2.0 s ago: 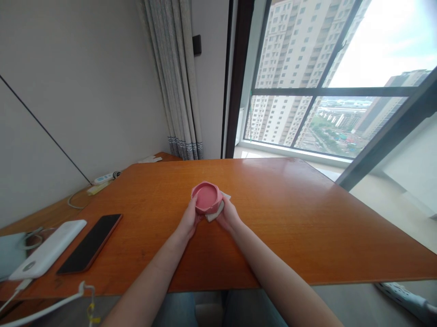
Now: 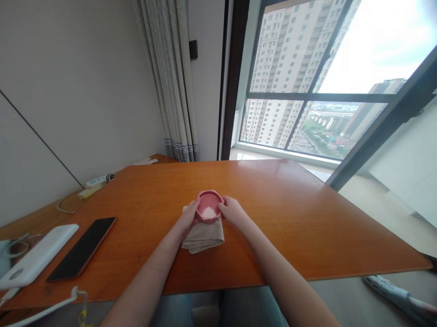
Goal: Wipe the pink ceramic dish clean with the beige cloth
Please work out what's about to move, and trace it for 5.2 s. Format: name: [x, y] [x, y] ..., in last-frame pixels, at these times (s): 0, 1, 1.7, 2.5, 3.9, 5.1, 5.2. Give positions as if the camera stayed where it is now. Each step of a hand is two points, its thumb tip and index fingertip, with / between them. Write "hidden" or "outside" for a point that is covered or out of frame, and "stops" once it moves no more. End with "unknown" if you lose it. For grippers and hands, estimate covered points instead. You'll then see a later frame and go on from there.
pink ceramic dish: [209, 206] [255, 190] stops
beige cloth: [203, 233] [203, 233] [203, 233] [205, 226] [214, 226] [217, 227] [218, 228]
right hand: [219, 205]/[218, 207] [263, 190]/[261, 191] unknown

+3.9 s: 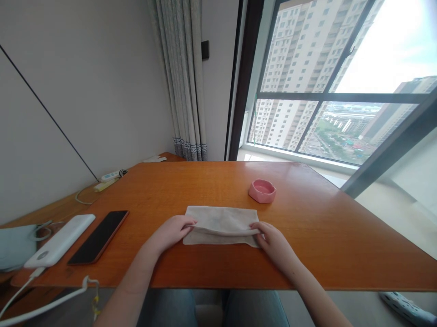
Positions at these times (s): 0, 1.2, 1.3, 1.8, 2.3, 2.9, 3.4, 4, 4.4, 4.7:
beige cloth: [221, 225] [224, 226] [225, 227] [225, 228] [226, 227] [224, 226] [206, 227] [201, 232] [203, 228] [202, 227]
left hand: [192, 227]/[197, 229] [187, 236]/[194, 237] [184, 241]/[193, 239] [185, 246]/[190, 247] [272, 266]/[266, 246] [257, 242]/[259, 242] [189, 240]/[189, 242] [179, 242]/[179, 243] [193, 240]/[191, 240] [193, 240]/[191, 240]
right hand: [259, 235]/[250, 231] [267, 239]/[261, 241] [269, 240]/[262, 242] [269, 237]/[266, 245] [253, 218]/[252, 205] [252, 205]/[250, 201] [205, 207]/[203, 207] [194, 211]/[193, 211] [211, 209]/[213, 207] [212, 223]/[217, 220]

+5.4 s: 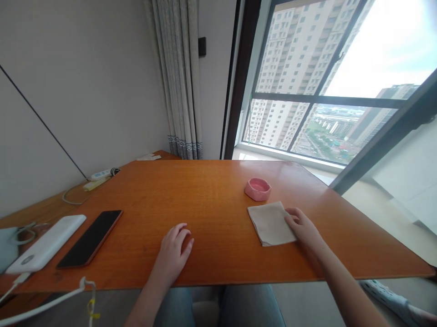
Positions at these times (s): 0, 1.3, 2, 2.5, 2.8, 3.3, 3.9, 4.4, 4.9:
pink ceramic dish: [258, 189] [258, 189] [258, 189] [258, 189] [257, 188] [240, 186] [156, 197] stops
left hand: [191, 240]/[192, 237] [216, 229]/[217, 230] [216, 228]/[218, 230] [215, 228]/[215, 231] [213, 222]/[210, 225] [212, 220]/[209, 224] [208, 218]/[209, 213] stops
right hand: [286, 216]/[284, 213] [220, 226]/[211, 222] [220, 226]/[210, 222] [219, 225]/[210, 221] [250, 199]/[249, 191] [239, 196]/[243, 194] [157, 209]/[162, 202] [154, 211]/[159, 202] [158, 214]/[161, 196]

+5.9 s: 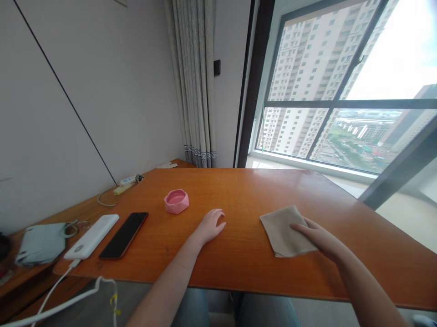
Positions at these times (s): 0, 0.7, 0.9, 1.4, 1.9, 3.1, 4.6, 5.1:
pink ceramic dish: [177, 202] [177, 202] [177, 202] [177, 202] [177, 202] [178, 201] [231, 222] [232, 220]
beige cloth: [287, 231] [168, 231] [165, 234] [162, 234] stops
left hand: [225, 223]/[225, 216] [153, 229]/[151, 217] [150, 233]/[149, 223] [227, 232]/[232, 227] [234, 224]/[235, 225] [171, 197]/[169, 203] [224, 207]/[228, 209] [220, 206]/[223, 206]
right hand: [289, 223]/[284, 221] [179, 235]/[187, 214] [181, 237]/[186, 214] [230, 217]/[225, 213] [236, 221]/[229, 217] [235, 221]/[229, 221] [221, 203]/[219, 199] [171, 227]/[170, 220]

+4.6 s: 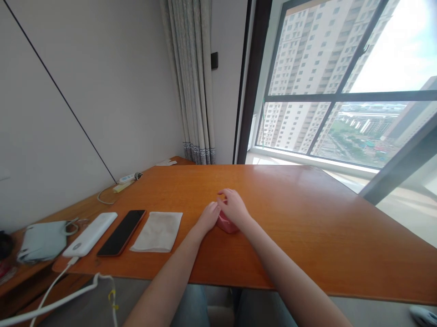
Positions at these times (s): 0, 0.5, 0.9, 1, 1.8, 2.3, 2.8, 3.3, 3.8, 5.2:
pink ceramic dish: [228, 219] [230, 216] [229, 217] [229, 217] [229, 217] [224, 200] [219, 206] [225, 196] [224, 206] [223, 199]
beige cloth: [158, 232] [158, 232] [182, 206] [189, 207] [234, 213] [231, 201] [226, 205] [234, 199] [232, 205] [231, 201]
right hand: [218, 200]/[216, 196] [168, 225]/[167, 217] [186, 201]/[184, 200] unknown

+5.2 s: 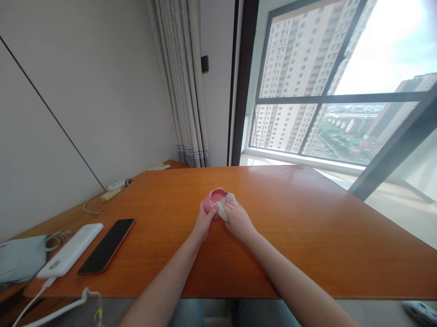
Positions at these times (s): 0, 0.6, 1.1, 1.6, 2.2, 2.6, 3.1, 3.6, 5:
pink ceramic dish: [216, 203] [218, 205] [217, 207] [216, 209] [215, 212] [219, 213] [211, 202] [219, 201] [223, 213]
beige cloth: [225, 205] [226, 205] [226, 208] [229, 204] [225, 211] [249, 193] [223, 201] [232, 200] [230, 200]
right hand: [225, 216]/[221, 216] [224, 214]/[221, 215] [226, 217]/[224, 221] [228, 216]/[224, 216] [228, 218]/[221, 221] [246, 199]/[239, 196] [226, 216]/[220, 197] [236, 209]/[228, 202] [236, 209]/[227, 202]

